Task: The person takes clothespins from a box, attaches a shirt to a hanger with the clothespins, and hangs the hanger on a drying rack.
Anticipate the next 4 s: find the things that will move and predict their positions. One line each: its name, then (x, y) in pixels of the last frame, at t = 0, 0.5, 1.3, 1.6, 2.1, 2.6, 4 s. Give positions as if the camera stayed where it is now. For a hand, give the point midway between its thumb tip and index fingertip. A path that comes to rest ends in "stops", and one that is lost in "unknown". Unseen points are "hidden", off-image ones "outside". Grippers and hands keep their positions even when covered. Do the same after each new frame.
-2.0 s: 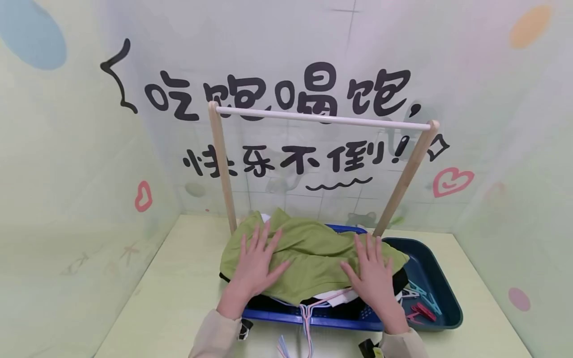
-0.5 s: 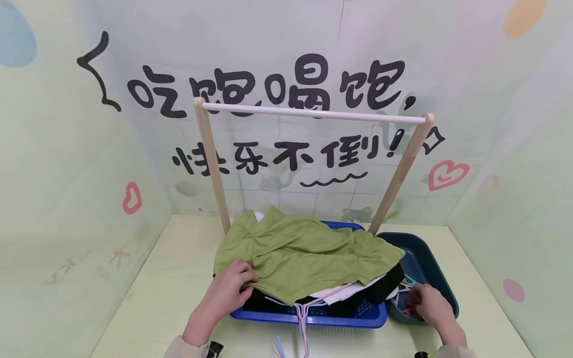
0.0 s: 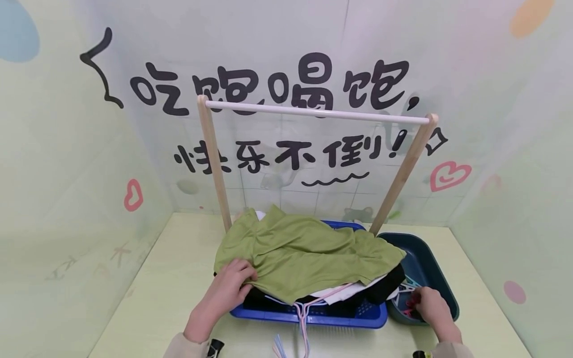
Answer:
green T-shirt on pink hanger: (307, 256) (307, 253) (303, 243) (303, 243) (300, 244) (289, 247) (292, 244)
red clothespin: (415, 298) (418, 291) (397, 266) (366, 254) (319, 242) (276, 237) (269, 238)
left hand: (246, 282) (247, 274) (243, 248) stops
right hand: (405, 301) (408, 291) (389, 262) (358, 250) (311, 239) (266, 235) (286, 238)

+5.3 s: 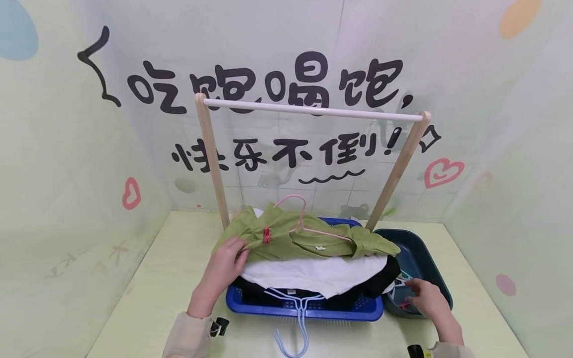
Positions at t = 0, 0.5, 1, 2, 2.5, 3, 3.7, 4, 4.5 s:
red clothespin: (404, 304) hidden hidden (411, 266) (382, 247) (370, 243) (363, 240) (363, 242) (364, 237)

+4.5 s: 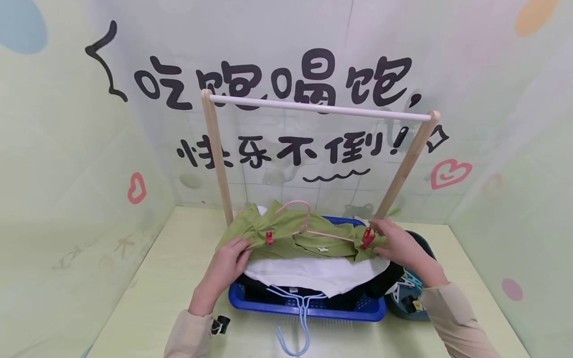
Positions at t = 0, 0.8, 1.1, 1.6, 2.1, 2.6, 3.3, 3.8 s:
green T-shirt on pink hanger: (304, 242) (313, 230) (326, 223) (337, 206) (346, 201) (342, 206) stops
red clothespin: (269, 237) (281, 207) (291, 189) (315, 151) (329, 138) (323, 147) (327, 143) (326, 143)
red clothespin: (368, 237) (388, 225) (402, 217) (426, 198) (437, 192) (425, 199) (420, 201) (419, 207)
left hand: (244, 248) (254, 216) (264, 197) (284, 161) (298, 150) (296, 157) (284, 163) (263, 199)
right hand: (361, 238) (384, 232) (397, 223) (418, 205) (429, 198) (419, 206) (418, 211) (423, 254)

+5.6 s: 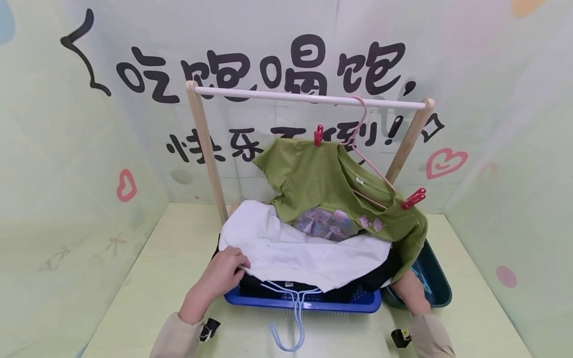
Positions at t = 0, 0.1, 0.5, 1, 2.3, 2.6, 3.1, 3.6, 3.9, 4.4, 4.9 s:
white T-shirt on blue hanger: (304, 256) (303, 255) (303, 254) (303, 252) (304, 240) (295, 240) (317, 239) (314, 239) (314, 239) (315, 240) (300, 240)
grey clothespin: hidden hidden hidden (426, 276) (343, 258) (307, 249) (273, 233) (258, 228) (256, 230) stops
left hand: (237, 269) (237, 269) (237, 266) (238, 261) (241, 237) stops

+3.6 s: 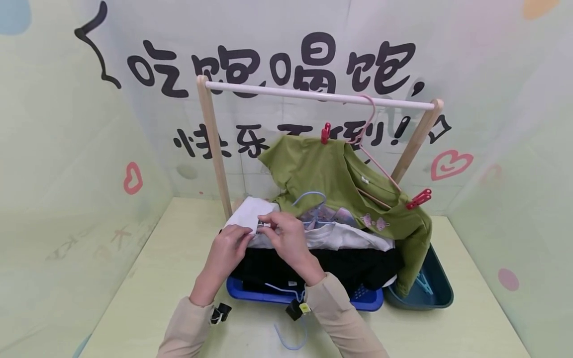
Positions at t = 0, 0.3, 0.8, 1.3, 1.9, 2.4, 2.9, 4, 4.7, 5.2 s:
white T-shirt on blue hanger: (319, 237) (319, 237) (320, 237) (305, 237) stops
right hand: (251, 224) (248, 226) (259, 224) (303, 238) (360, 258) (402, 275) (417, 274) (406, 274) (421, 268) (419, 273)

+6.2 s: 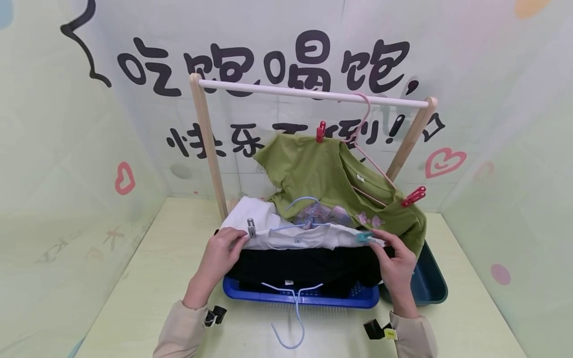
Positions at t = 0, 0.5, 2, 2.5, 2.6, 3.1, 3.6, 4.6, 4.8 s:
white T-shirt on blue hanger: (304, 238) (303, 238) (304, 236) (305, 228) (305, 226) (310, 216) (320, 203) (314, 200) (314, 200)
grey clothespin: (252, 228) (252, 228) (252, 224) (251, 204) (251, 202) (258, 174) (273, 134) (270, 129) (271, 128)
teal clothespin: (365, 238) (355, 229) (356, 225) (361, 213) (362, 211) (370, 193) (385, 173) (366, 167) (366, 167)
left hand: (239, 238) (239, 238) (240, 234) (240, 215) (240, 212) (245, 185) (260, 146) (257, 140) (258, 141)
right hand: (364, 236) (351, 228) (350, 230) (356, 218) (356, 217) (364, 200) (378, 183) (361, 176) (360, 177)

